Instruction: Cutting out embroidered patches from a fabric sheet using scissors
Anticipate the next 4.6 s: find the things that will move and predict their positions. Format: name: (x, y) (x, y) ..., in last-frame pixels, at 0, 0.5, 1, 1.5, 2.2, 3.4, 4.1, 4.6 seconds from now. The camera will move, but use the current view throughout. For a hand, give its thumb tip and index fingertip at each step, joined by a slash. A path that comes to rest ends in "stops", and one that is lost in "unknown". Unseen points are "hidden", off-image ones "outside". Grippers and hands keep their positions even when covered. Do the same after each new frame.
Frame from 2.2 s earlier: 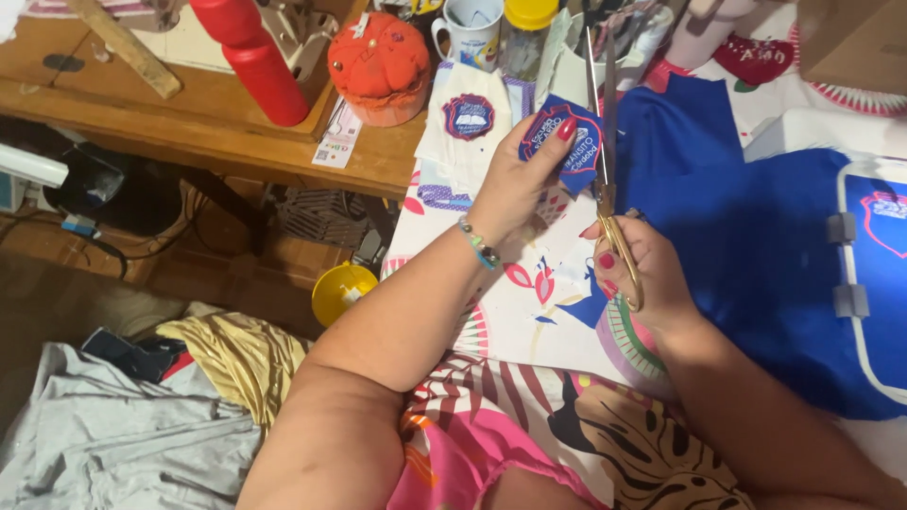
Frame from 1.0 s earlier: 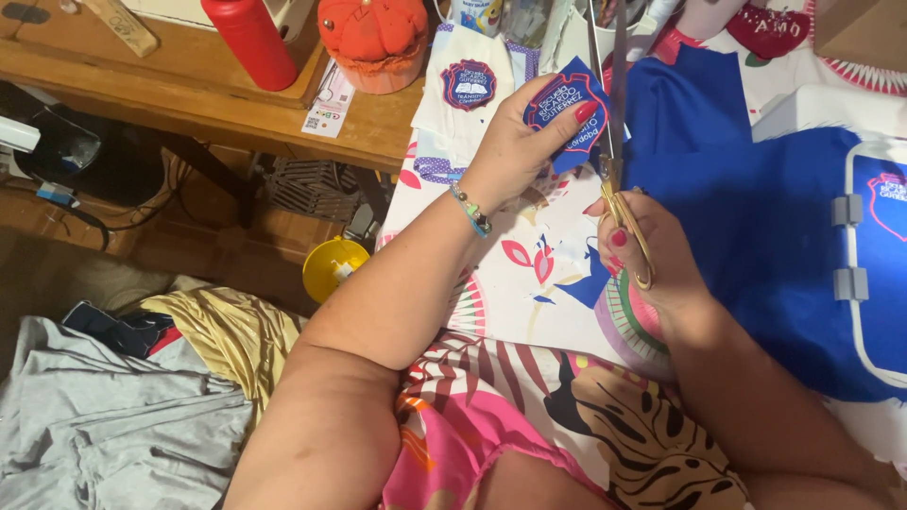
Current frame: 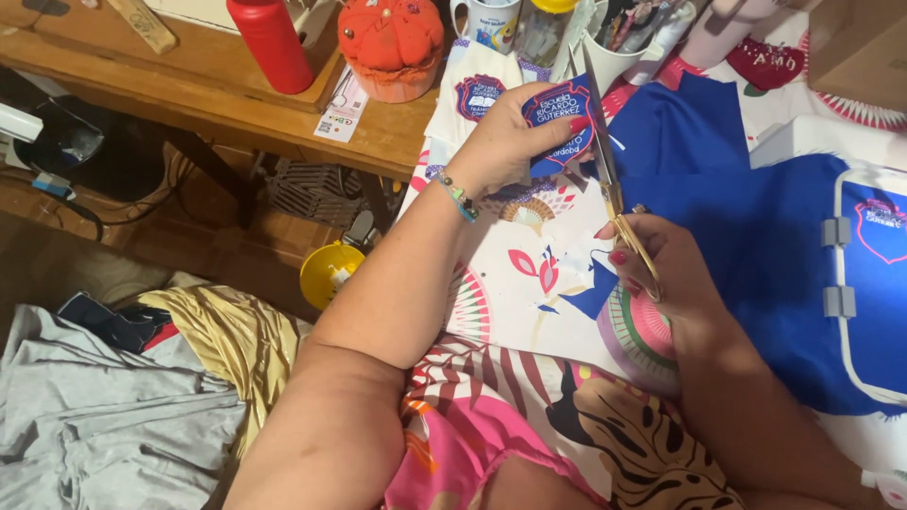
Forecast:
blue embroidered school patch: (563, 123) (567, 138) (568, 141) (563, 142) (570, 150) (594, 161) stops
left hand: (579, 123)/(582, 112) (588, 140)/(588, 138) (590, 146)/(586, 146) (585, 148)/(583, 146) (594, 159)/(592, 147) (602, 147)/(606, 149) (609, 143)/(614, 149) (605, 141)/(605, 143)
right hand: (608, 251)/(603, 243) (615, 251)/(598, 234) (613, 248)/(598, 238) (610, 247)/(600, 240) (611, 242)/(598, 236) (620, 236)/(597, 227) stops

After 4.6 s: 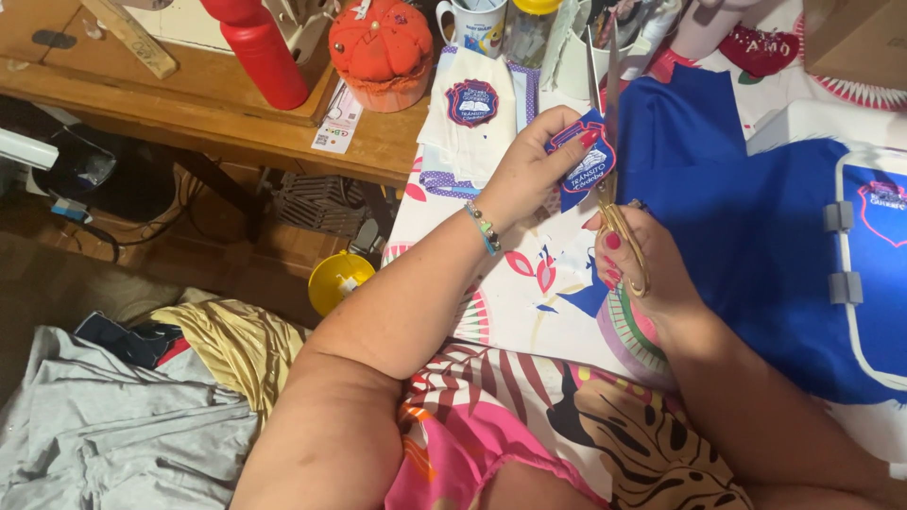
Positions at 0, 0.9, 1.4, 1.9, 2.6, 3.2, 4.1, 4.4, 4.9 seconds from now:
blue embroidered school patch: (582, 157) (575, 165) (570, 166) (546, 160) (545, 157) (539, 158) (551, 122) (561, 107) (589, 113)
gold-handled scissors: (608, 187) (607, 187) (609, 187) (603, 191) (598, 191) (597, 192) (608, 182) (613, 174) (626, 173)
left hand: (590, 141)/(591, 144) (589, 142)/(591, 146) (586, 149)/(591, 149) (570, 152)/(570, 141) (568, 150)/(563, 133) (567, 153)/(568, 145) (563, 132)/(558, 117) (556, 120)/(554, 72) (610, 160)/(581, 78)
right hand: (607, 233)/(591, 229) (606, 238)/(593, 226) (609, 237)/(597, 226) (607, 252)/(600, 239) (604, 247)/(598, 240) (601, 251)/(600, 241) (609, 240)/(606, 239) (613, 233)/(609, 235) (621, 228)/(613, 223)

